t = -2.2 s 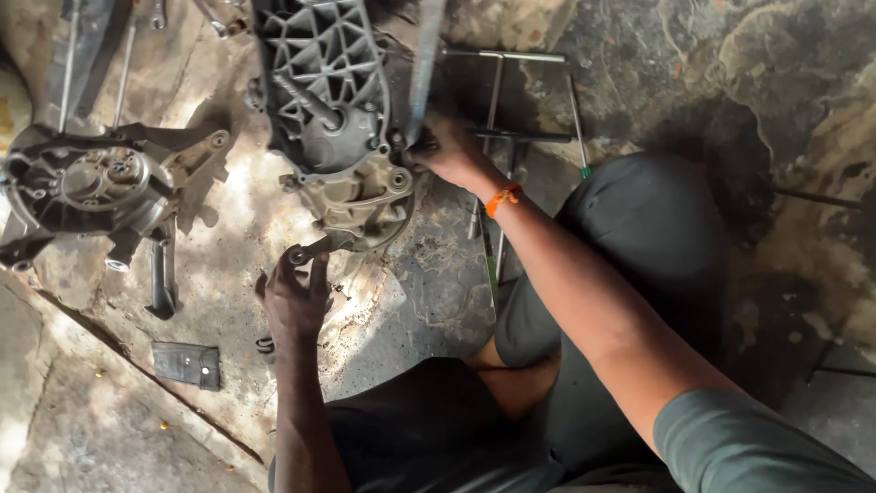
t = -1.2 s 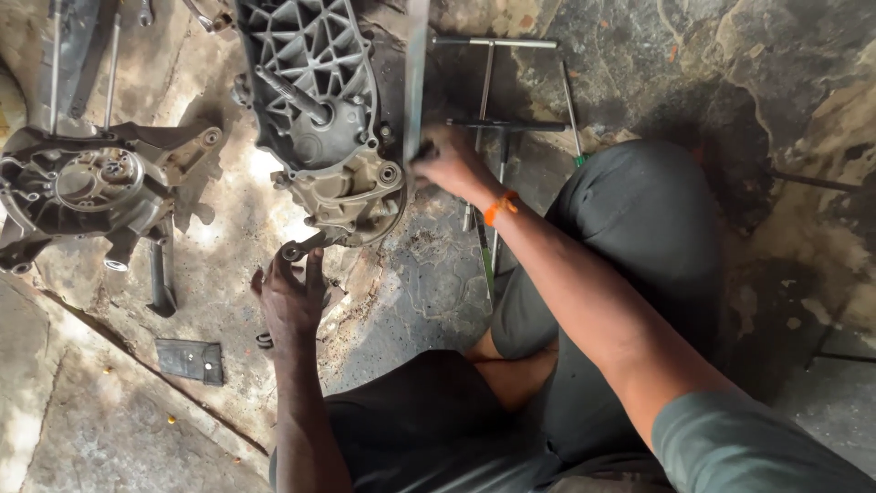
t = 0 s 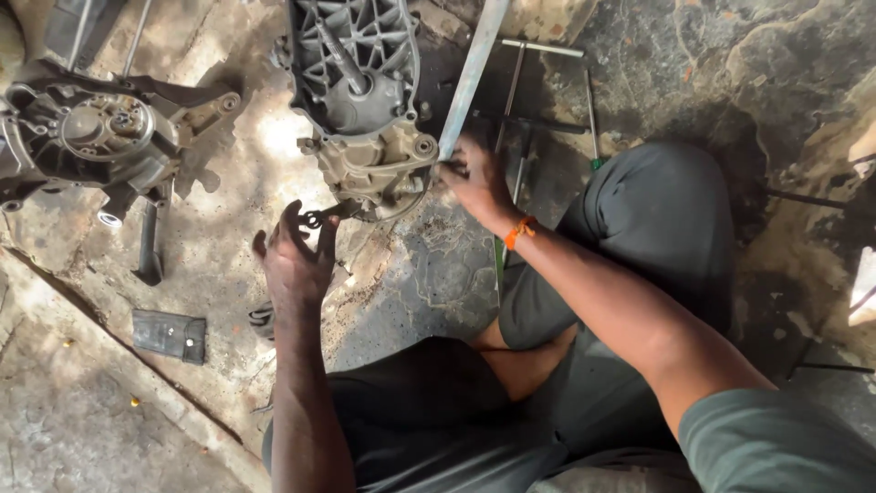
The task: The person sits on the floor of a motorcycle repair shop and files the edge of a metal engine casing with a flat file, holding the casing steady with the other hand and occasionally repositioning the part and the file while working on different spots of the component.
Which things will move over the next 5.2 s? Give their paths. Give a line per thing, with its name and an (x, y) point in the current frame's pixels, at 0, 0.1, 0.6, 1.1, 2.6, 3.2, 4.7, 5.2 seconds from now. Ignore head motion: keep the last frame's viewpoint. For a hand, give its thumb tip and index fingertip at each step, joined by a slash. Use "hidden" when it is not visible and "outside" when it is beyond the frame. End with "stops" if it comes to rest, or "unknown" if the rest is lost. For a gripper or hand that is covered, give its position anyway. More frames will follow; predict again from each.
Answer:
flat blue-grey metal file: (475, 68) (477, 73) (491, 85) (490, 88) (472, 96) (515, 82) (497, 97) (488, 88)

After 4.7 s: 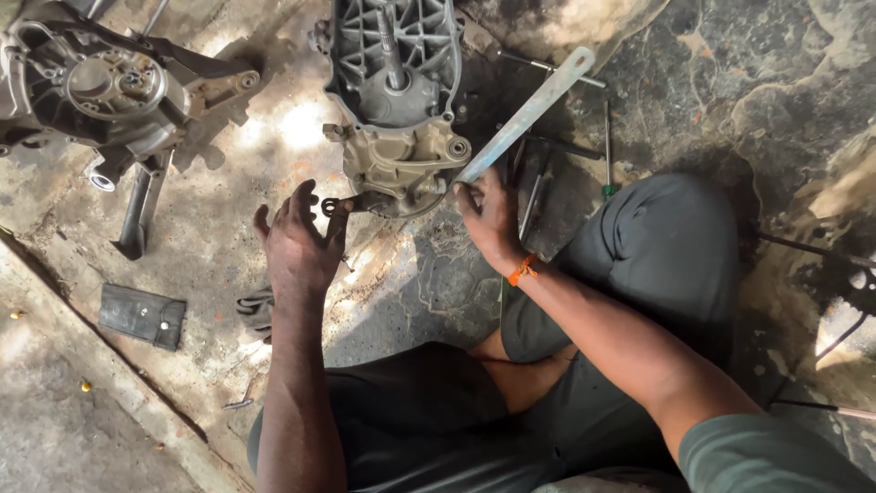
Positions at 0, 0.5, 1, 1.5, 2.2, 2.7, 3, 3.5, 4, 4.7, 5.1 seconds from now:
flat blue-grey metal file: (526, 116) (518, 107) (544, 107) (534, 119) (538, 105) (543, 123) (540, 120) (544, 144) (546, 135) (541, 162) (540, 166)
long ribbed metal engine casing: (397, 82) (396, 83) (403, 85) (399, 86) (398, 84) (400, 84) (400, 81) (401, 82) (395, 82) (365, 93) (363, 91)
left hand: (346, 204)/(310, 184) (347, 206)/(312, 184) (349, 207)/(313, 185) (348, 202)/(312, 180) (348, 203)/(314, 183) (349, 203)/(315, 182) (349, 202)/(316, 181) (350, 202)/(319, 180) (353, 198)/(325, 181) (335, 193)/(311, 174) (332, 191)/(307, 169)
right hand: (458, 184)/(465, 173) (457, 183)/(466, 175) (466, 179)/(470, 164) (459, 189)/(464, 181) (460, 170)/(462, 167) (463, 174)/(466, 173) (463, 173)/(465, 173) (459, 184)/(460, 182) (463, 181)/(462, 178) (460, 187)/(457, 194) (460, 188)/(457, 194)

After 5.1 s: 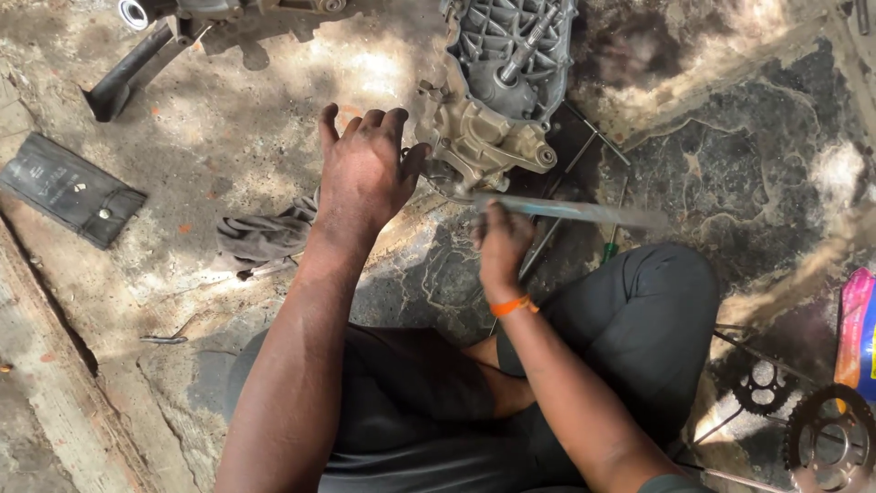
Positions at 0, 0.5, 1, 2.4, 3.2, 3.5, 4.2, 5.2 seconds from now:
flat blue-grey metal file: (571, 211) (589, 214) (584, 215) (588, 217) (590, 224) (587, 207) (576, 215) (567, 225)
left hand: (418, 150)/(397, 118) (414, 150)/(394, 116) (425, 162)/(404, 140) (422, 161)/(402, 126) (426, 164)/(404, 138) (430, 166)/(408, 136) (434, 173)/(417, 142) (435, 173)/(414, 143)
right hand: (493, 202)/(484, 206) (499, 194)/(489, 202) (500, 195)/(491, 206) (495, 199)/(487, 206) (501, 209)/(494, 222) (500, 197)/(491, 209) stops

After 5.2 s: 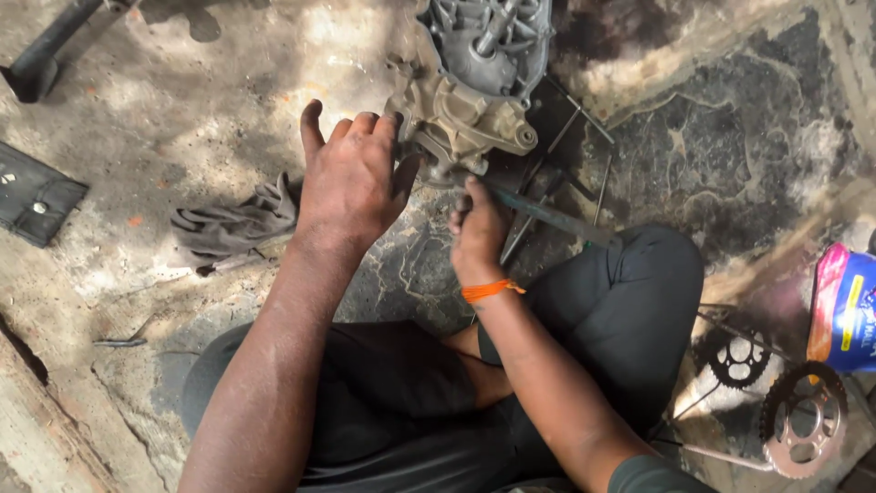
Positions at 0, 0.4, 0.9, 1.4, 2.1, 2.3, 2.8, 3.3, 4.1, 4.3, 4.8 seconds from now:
flat blue-grey metal file: (547, 214) (546, 210) (554, 201) (549, 201) (552, 200) (548, 189) (564, 203) (549, 208) (535, 193) (530, 194) (480, 189)
grey cloth rag: (234, 227) (234, 227) (234, 227) (234, 227) (234, 227) (234, 227) (234, 227) (234, 227) (234, 227) (234, 227) (213, 215)
left hand: (408, 161)/(386, 128) (408, 161)/(384, 130) (405, 159)/(384, 132) (405, 157)/(385, 133) (405, 169)/(385, 143) (404, 166)/(383, 147) (405, 161)/(381, 140) (402, 161)/(378, 142) (348, 143)/(327, 115) (311, 146)/(282, 131) (262, 200)/(252, 188)
right hand: (477, 181)/(470, 193) (479, 178)/(473, 191) (476, 182)/(470, 191) (466, 185)/(461, 193) (468, 188)/(460, 194) (457, 194)/(452, 204) (485, 193)/(481, 204) (465, 198)/(463, 199) (444, 186)/(438, 198) (435, 192)/(426, 199) (379, 227)/(384, 237)

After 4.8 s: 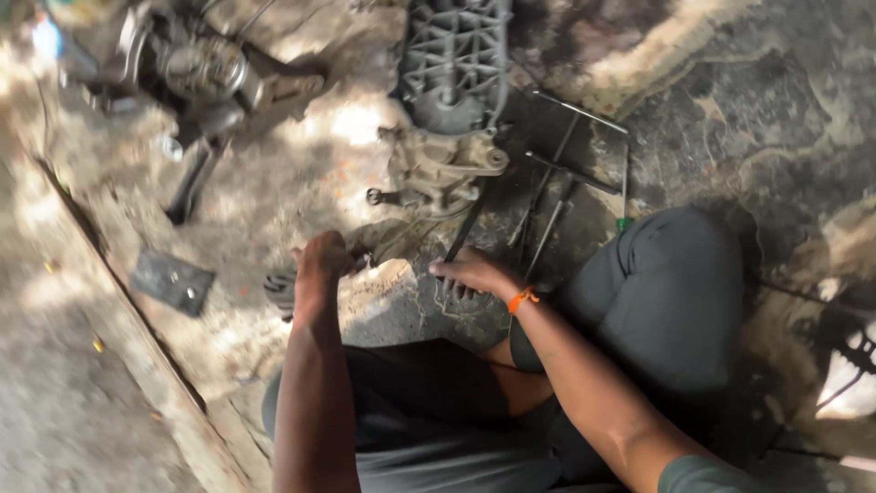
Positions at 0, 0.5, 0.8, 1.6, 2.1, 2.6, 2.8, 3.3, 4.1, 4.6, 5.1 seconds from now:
flat blue-grey metal file: (468, 223) (527, 209) stops
grey cloth rag: (298, 285) (444, 276) (458, 267) (377, 278) (398, 283) (493, 246) (475, 276) (508, 252) (442, 279) (489, 265) (490, 253)
left hand: (352, 264)/(344, 256) (383, 246)/(375, 243) (386, 242)/(405, 261) (264, 302)/(274, 280) (313, 247)/(334, 245) (408, 256)/(401, 234) (437, 218)/(404, 175) (452, 214)/(421, 164) (442, 215)/(417, 169) (439, 213)/(424, 178) (428, 218)/(414, 184)
right hand: (434, 268)/(447, 275) (427, 273)/(412, 265) (427, 264)/(412, 244) (455, 250)/(440, 242) (404, 278)/(382, 272) (489, 205)/(474, 207) (474, 213)/(468, 206) (477, 193)/(481, 174) (418, 280)/(427, 277) (476, 187)/(476, 178) (459, 230)/(471, 206)

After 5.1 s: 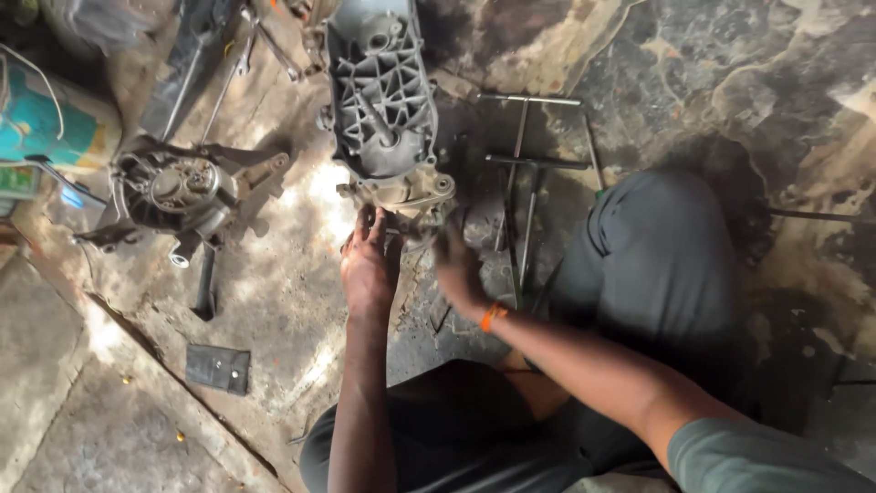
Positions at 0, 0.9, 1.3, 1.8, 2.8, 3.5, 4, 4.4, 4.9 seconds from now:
grey cloth rag: (441, 267) (423, 297) (426, 298) (430, 288) (418, 316) hidden hidden (434, 259) (413, 252)
long ribbed metal engine casing: (386, 130) (382, 125) (373, 128) (383, 117) (383, 118) (391, 114) (376, 116) (388, 111) (388, 111)
left hand: (400, 236)/(378, 208) (380, 238)/(353, 213) (368, 241)/(349, 225) (355, 239)/(331, 227) (396, 278)/(399, 282) (403, 254)/(384, 218) (404, 249)/(376, 227) (429, 264)/(425, 268) (355, 219)/(357, 221)
right hand: (434, 237)/(441, 209) (413, 262)/(429, 236) (425, 279)/(414, 283) (416, 261)/(410, 247) (466, 292)/(444, 278) (506, 226)/(508, 218) (500, 233)/(500, 217) (494, 237)/(492, 219) (424, 256)/(426, 257)

